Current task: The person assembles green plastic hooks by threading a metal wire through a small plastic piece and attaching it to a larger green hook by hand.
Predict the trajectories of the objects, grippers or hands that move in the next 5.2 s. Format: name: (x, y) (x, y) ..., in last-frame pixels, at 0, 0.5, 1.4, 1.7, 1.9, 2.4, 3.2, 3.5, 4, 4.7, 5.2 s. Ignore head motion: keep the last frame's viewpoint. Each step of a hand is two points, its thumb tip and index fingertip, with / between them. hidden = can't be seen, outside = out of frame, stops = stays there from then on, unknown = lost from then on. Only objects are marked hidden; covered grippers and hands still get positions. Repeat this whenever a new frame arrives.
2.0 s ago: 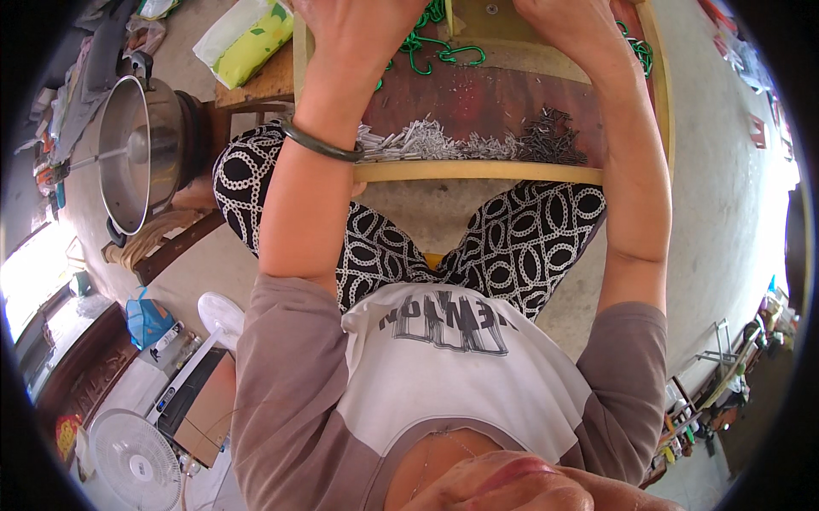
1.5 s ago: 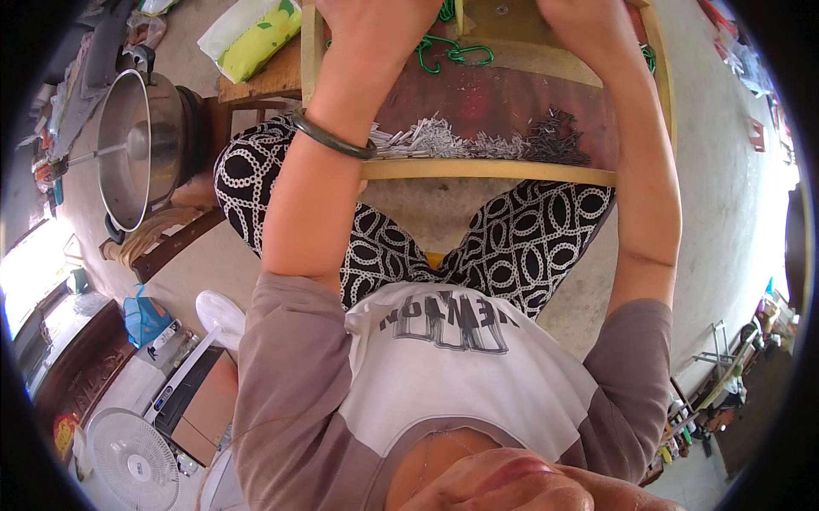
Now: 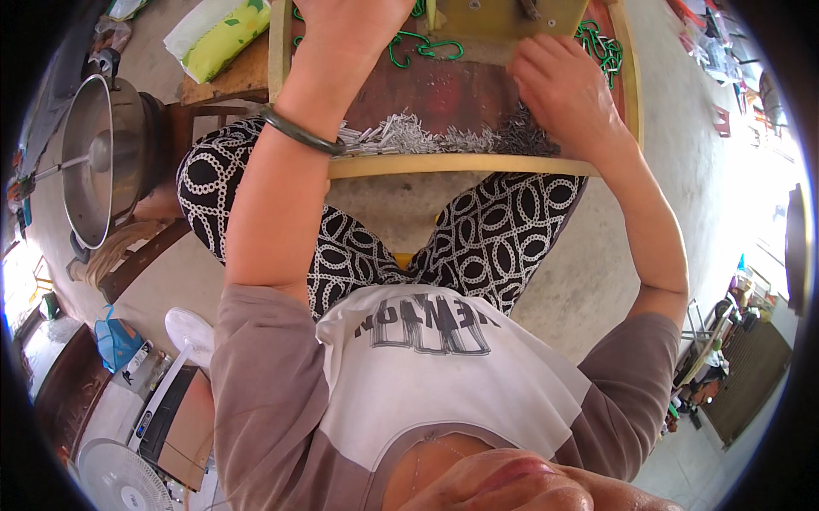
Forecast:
green carabiner hook: hidden hidden hidden hidden hidden outside outside (591, 64) hidden hidden hidden
small silver gate tube: hidden hidden hidden hidden hidden hidden hidden hidden hidden (421, 97) (344, 29)
left hand: outside outside outside outside outside outside outside outside (334, 18)/(333, 17) (412, 101)/(405, 86) (337, 35)/(337, 19)
right hand: (526, 76)/(521, 65) outside outside outside outside outside outside (561, 25)/(553, 9) (416, 128)/(403, 118) (440, 93)/(428, 76) (376, 96)/(372, 90)

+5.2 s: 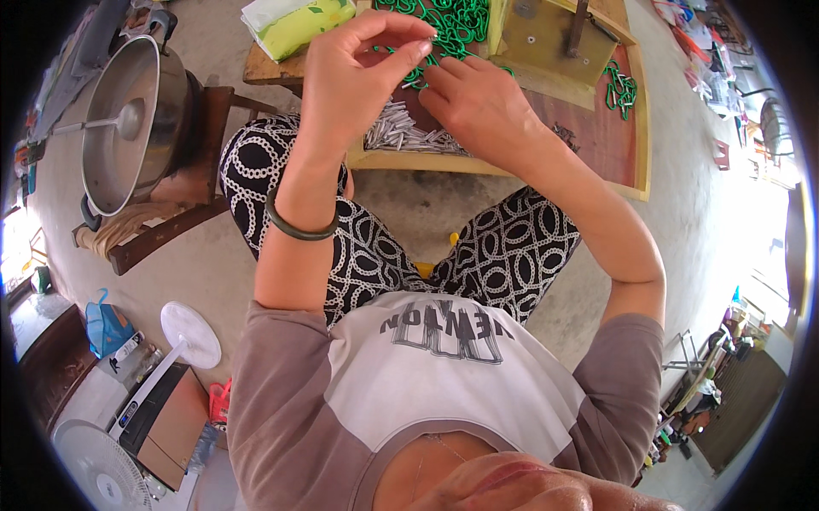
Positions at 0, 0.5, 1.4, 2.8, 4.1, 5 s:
small silver gate tube: (430, 41) (458, 57) (485, 68) hidden (500, 71) (492, 72)
left hand: (423, 44)/(424, 30) (451, 65)/(450, 51) (476, 75)/(479, 65) (489, 89)/(488, 84) (484, 74)/(490, 68) (482, 85)/(478, 75)
right hand: (437, 106)/(434, 100) (497, 72)/(499, 62) (502, 66)/(498, 56) (536, 118)/(534, 117) (511, 71)/(504, 66) (511, 75)/(507, 58)

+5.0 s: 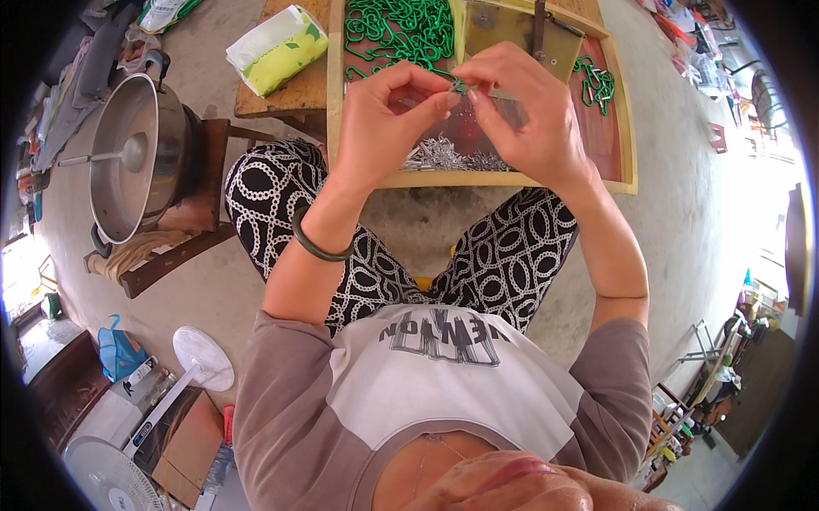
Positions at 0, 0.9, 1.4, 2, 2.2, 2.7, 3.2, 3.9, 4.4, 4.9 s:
green carabiner hook: hidden hidden hidden (480, 76) (487, 58) (492, 12) (481, 12) (474, 11) (484, 28) hidden
small silver gate tube: (456, 87) (415, 55) (439, 66) (465, 79) (478, 68) hidden hidden hidden hidden hidden
left hand: (449, 100)/(445, 91) (414, 50)/(407, 46) (407, 45)/(401, 43) (454, 76)/(445, 66) (477, 70)/(468, 67) (478, 9)/(461, 17) (478, 16)/(450, 26) (469, 27)/(442, 46) (471, 28)/(440, 8) (460, 23)/outside
right hand: (472, 87)/(465, 71) outside/(487, 0) (490, 40)/(485, 24) (489, 82)/(486, 75) (491, 63)/(486, 58) (501, 30)/outside (492, 26)/outside (508, 8)/outside (497, 9)/outside (492, 13)/outside

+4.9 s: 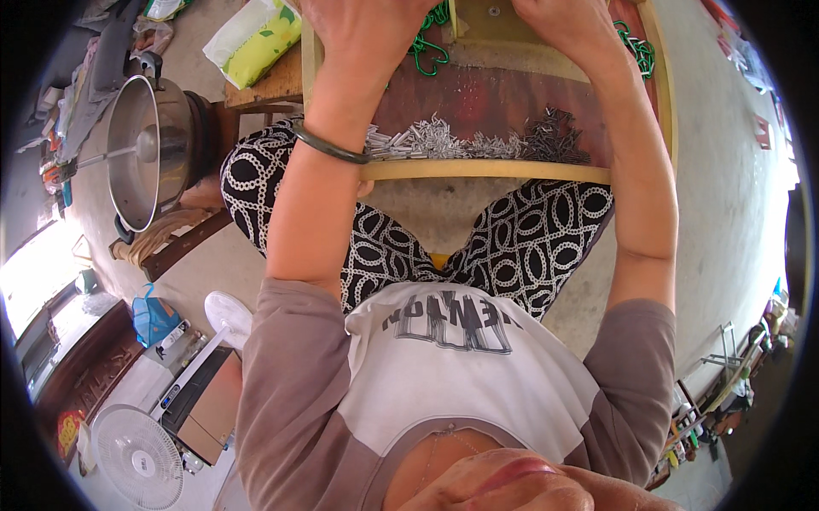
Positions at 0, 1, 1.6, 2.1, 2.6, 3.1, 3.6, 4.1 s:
right hand: outside outside outside outside outside outside (477, 106)/(470, 96) (547, 113)/(547, 105)

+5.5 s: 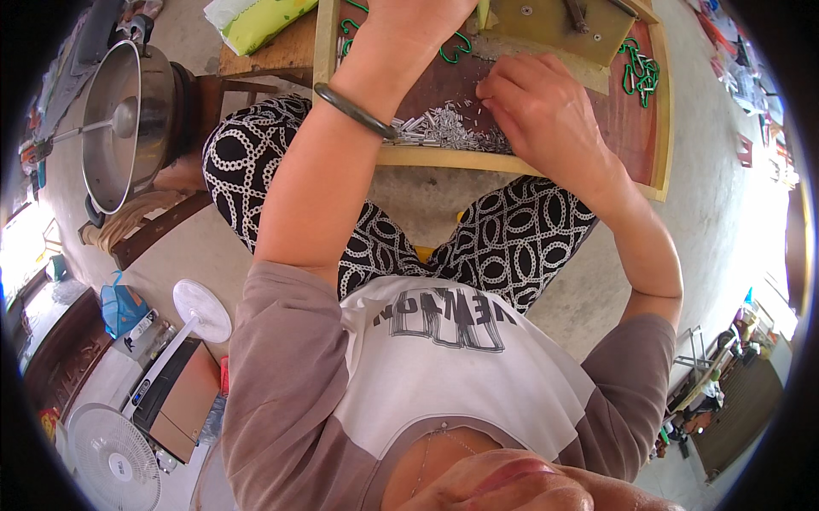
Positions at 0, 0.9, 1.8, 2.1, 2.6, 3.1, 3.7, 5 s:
dark metal press lever: (576, 14) (576, 14) outside outside outside outside hidden hidden
right hand: (499, 101)/(492, 95) (494, 98)/(491, 90) outside outside outside outside outside outside

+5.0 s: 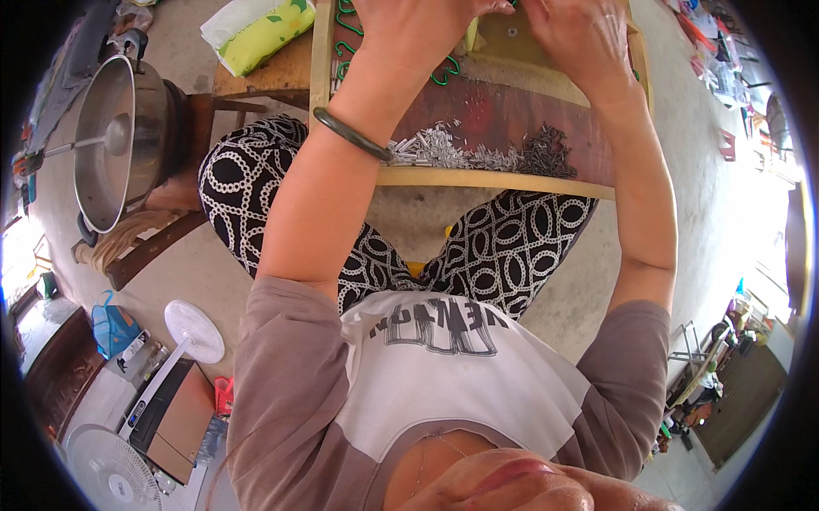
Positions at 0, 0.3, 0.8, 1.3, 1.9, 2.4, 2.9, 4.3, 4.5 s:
green carabiner hook: (514, 4) (514, 3) (512, 3) outside (617, 65) hidden hidden hidden hidden
small silver gate tube: hidden hidden hidden hidden hidden hidden (457, 110) (457, 88) (459, 93)
left hand: outside outside outside outside outside (403, 29)/(398, 23) (440, 78)/(437, 63) (447, 94)/(450, 83) (444, 98)/(449, 86)
right hand: outside outside outside outside (624, 49)/(615, 38) (444, 144)/(425, 121) (477, 118)/(459, 97) (471, 107)/(474, 87) (469, 100)/(472, 87)

